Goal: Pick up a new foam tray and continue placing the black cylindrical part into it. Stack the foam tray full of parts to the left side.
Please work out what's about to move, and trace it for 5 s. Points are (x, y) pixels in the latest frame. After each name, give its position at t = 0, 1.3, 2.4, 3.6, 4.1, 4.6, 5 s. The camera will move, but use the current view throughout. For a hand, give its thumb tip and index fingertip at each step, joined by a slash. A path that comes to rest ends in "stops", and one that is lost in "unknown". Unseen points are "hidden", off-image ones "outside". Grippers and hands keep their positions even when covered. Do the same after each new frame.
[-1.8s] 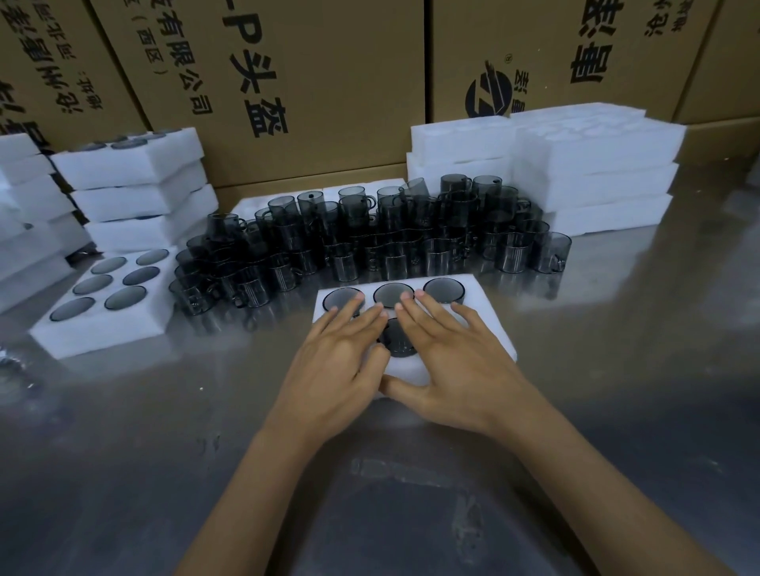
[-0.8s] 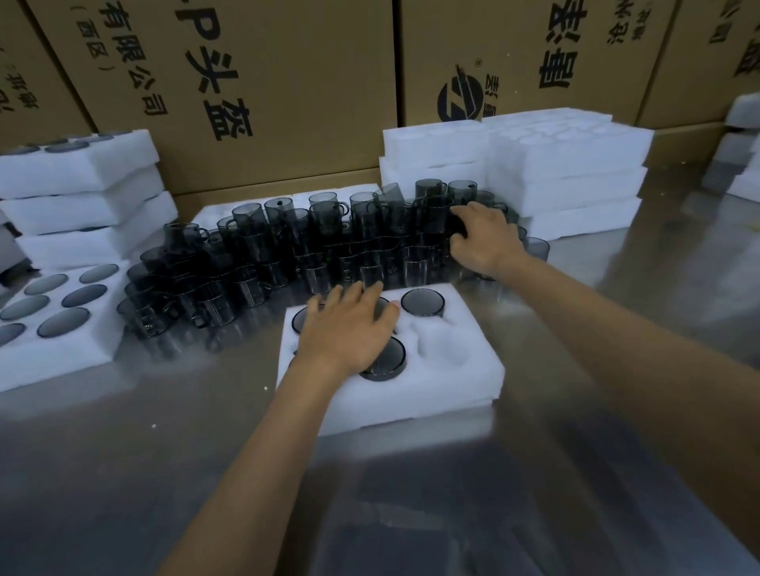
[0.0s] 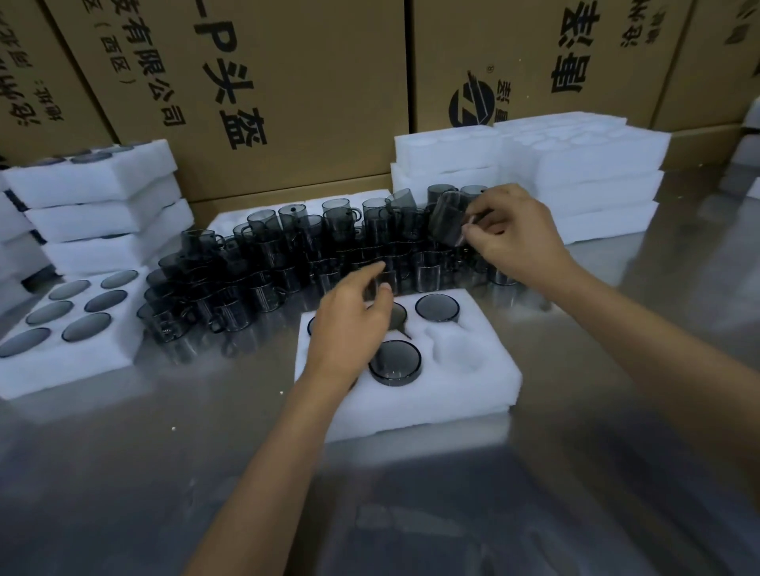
white foam tray: (406, 360) (406, 360) (406, 360) (402, 306) (174, 231) (50, 288) (60, 292)
smoky black glass mug: (394, 362) hidden hidden (397, 318) (178, 214) (64, 251) (83, 264)
smoky black glass mug: (450, 219) (461, 336) (453, 349) (467, 305) (213, 173) (82, 231) (97, 238)
left hand: (387, 285)/(383, 258) (479, 375)/(443, 292) (478, 373)/(440, 336) (339, 341)/(321, 267) (151, 270)/(137, 265) (64, 275)/(45, 326) (90, 295)/(29, 350)
right hand: (467, 229)/(464, 222) (454, 355)/(460, 299) (470, 352)/(445, 322) (500, 303)/(486, 279) (431, 302)/(418, 294) (428, 307)/(405, 313) (426, 310)/(404, 320)

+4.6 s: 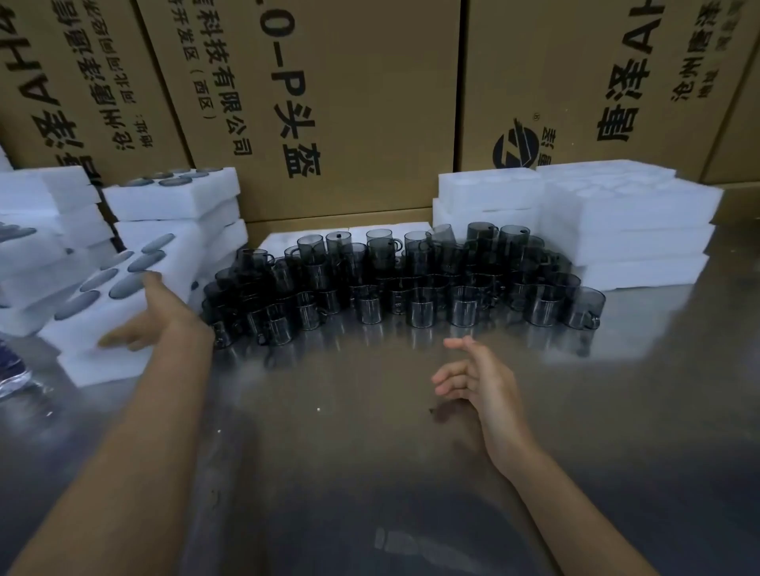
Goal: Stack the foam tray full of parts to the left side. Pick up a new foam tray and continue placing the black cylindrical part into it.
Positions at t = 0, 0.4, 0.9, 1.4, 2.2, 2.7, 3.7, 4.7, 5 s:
white foam tray: (629, 203) (629, 203) (629, 203) (629, 203) (629, 203) (636, 204) (499, 400) (495, 411) (498, 415)
smoky black glass mug: (146, 261) (160, 274) (165, 277) (158, 283) stops
smoky black glass mug: (158, 243) (170, 251) (175, 256) (176, 264) stops
smoky black glass mug: (585, 309) (585, 309) (585, 309) (585, 309) (585, 309) (585, 309) (585, 309) (575, 300) (453, 319)
left hand: (144, 282)/(120, 325) (162, 301)/(106, 345) (178, 306)/(122, 286) (189, 317)/(168, 290) (451, 352)/(464, 352) (451, 331)/(462, 340) (372, 335)/(389, 332) (403, 367)/(394, 342) (418, 357)/(400, 315)
right hand: (464, 341)/(441, 345) (461, 345)/(439, 352) (460, 344)/(437, 355) (456, 345)/(432, 361) (516, 330)/(509, 313) (572, 235)/(589, 195) (391, 429)/(411, 416) (594, 309)/(586, 315) (459, 320)/(450, 315)

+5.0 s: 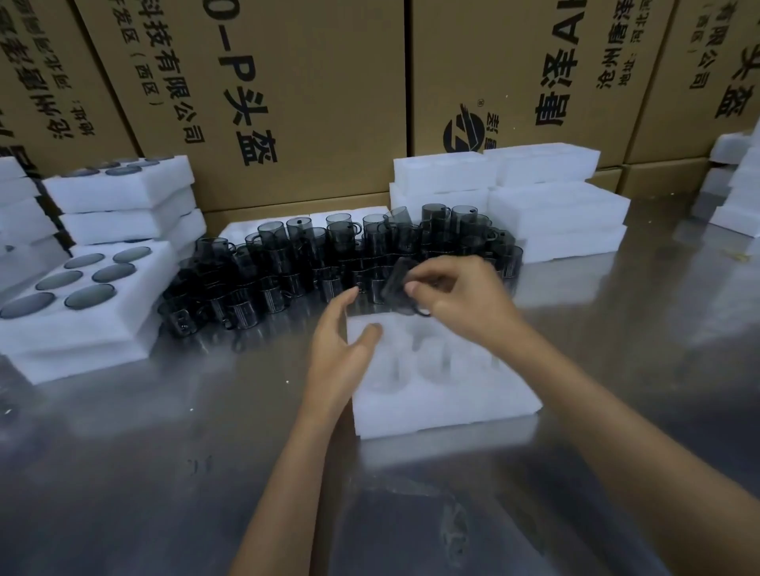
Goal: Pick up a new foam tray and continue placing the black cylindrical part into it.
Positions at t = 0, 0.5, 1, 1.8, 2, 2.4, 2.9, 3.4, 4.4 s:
smoky black glass mug: (404, 286) (378, 288) (377, 310) (374, 322) (374, 321) (375, 330) (377, 328) (376, 331) (355, 332)
left hand: (376, 323)/(358, 287) (407, 325)/(363, 275) (380, 343)/(369, 285) (366, 314)/(367, 306) (365, 312)/(365, 301) (363, 322)/(365, 292) (362, 334)/(366, 304) (361, 336)/(365, 308) (334, 332)/(328, 311)
right hand: (409, 287)/(401, 283) (401, 259)/(389, 247) (398, 294)/(390, 284) (392, 308)/(376, 315) (392, 308)/(383, 285) (388, 327)/(379, 300) (380, 350)/(380, 310) (375, 349)/(377, 314) (379, 314)/(384, 289)

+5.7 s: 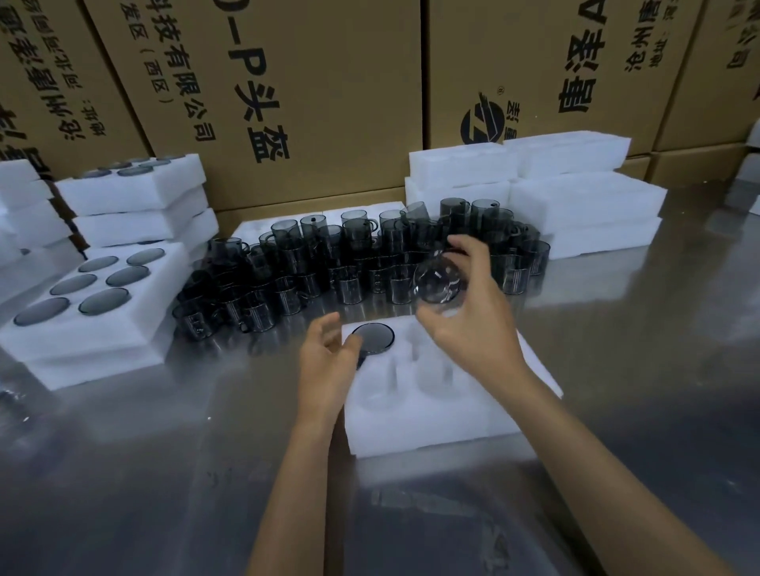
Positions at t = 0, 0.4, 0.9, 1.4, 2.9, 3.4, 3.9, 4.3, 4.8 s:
smoky black glass mug: (438, 281) (425, 315) (425, 311) (442, 300) (423, 330) stops
smoky black glass mug: (401, 284) (401, 284) (401, 284) (401, 284) (401, 284) (401, 284) (404, 286) (419, 296) (475, 283)
left hand: (357, 333)/(341, 310) (427, 343)/(395, 257) (449, 335)/(399, 319) (423, 333)/(426, 319) (393, 341)/(409, 311) (390, 339)/(410, 315) (403, 293)/(410, 277) (424, 301)/(405, 299) (464, 309)/(470, 284)
right hand: (417, 306)/(447, 238) (418, 339)/(420, 265) (425, 338)/(426, 296) (430, 333)/(440, 274) (426, 357)/(434, 302) (428, 345)/(433, 303) (494, 299)/(494, 284) (496, 302)/(489, 294) (492, 303)/(481, 240)

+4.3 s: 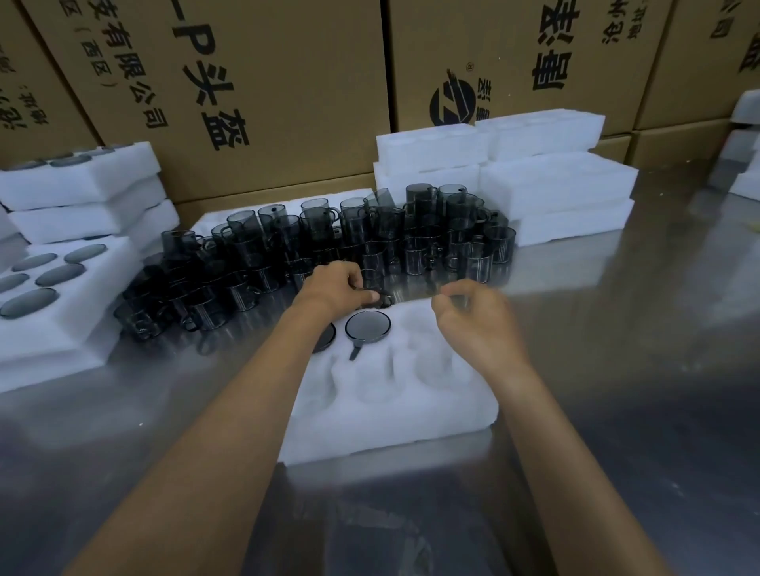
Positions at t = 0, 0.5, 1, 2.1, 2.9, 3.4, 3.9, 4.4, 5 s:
smoky black glass mug: (372, 289) (413, 275) (419, 294) (424, 318) (415, 316) stops
smoky black glass mug: (477, 262) (477, 262) (477, 262) (477, 262) (477, 262) (477, 262) (486, 284) (465, 266) (439, 347)
left hand: (377, 294)/(358, 292) (403, 303)/(405, 277) (401, 317)/(405, 259) (410, 328)/(408, 287) (405, 328)/(403, 293) (400, 323)/(393, 295) (400, 325)/(393, 297) (426, 329)/(416, 263) (446, 374)/(428, 331)
right hand: (443, 294)/(439, 286) (433, 296)/(418, 228) (428, 322)/(424, 271) (460, 317)/(437, 295) (468, 312)/(453, 289) (483, 278)/(494, 243) (479, 303)/(488, 302) (423, 279)/(485, 235) (458, 292)/(465, 334)

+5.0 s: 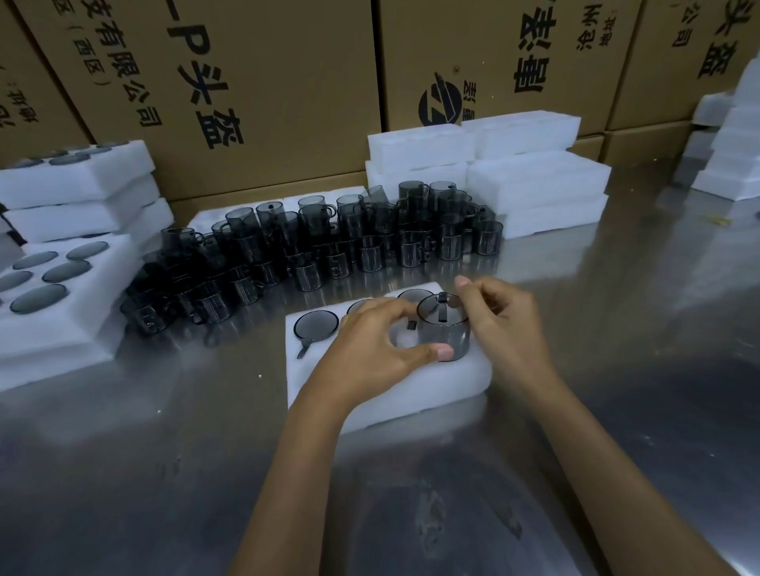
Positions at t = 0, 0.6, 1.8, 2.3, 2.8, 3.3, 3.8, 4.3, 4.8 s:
smoky black glass mug: (443, 327) (444, 332) (441, 341) (432, 341) stops
smoky black glass mug: (370, 253) (370, 253) (370, 253) (370, 253) (345, 261) (322, 263) (356, 300) (382, 326) (384, 341)
left hand: (450, 350)/(432, 313) (473, 358)/(435, 279) (474, 384)/(422, 303) (335, 276)/(330, 251) (287, 294)/(292, 279) (309, 272)/(292, 235) (392, 322)/(337, 279) (391, 357)/(372, 309) (390, 373)/(382, 309)
right hand: (458, 277)/(465, 315) (455, 304)/(436, 278) (452, 329)/(430, 300) (376, 263)/(366, 246) (335, 279)/(341, 260) (337, 267)/(327, 269) (348, 323)/(366, 261) (382, 357)/(378, 286) (380, 351)/(384, 313)

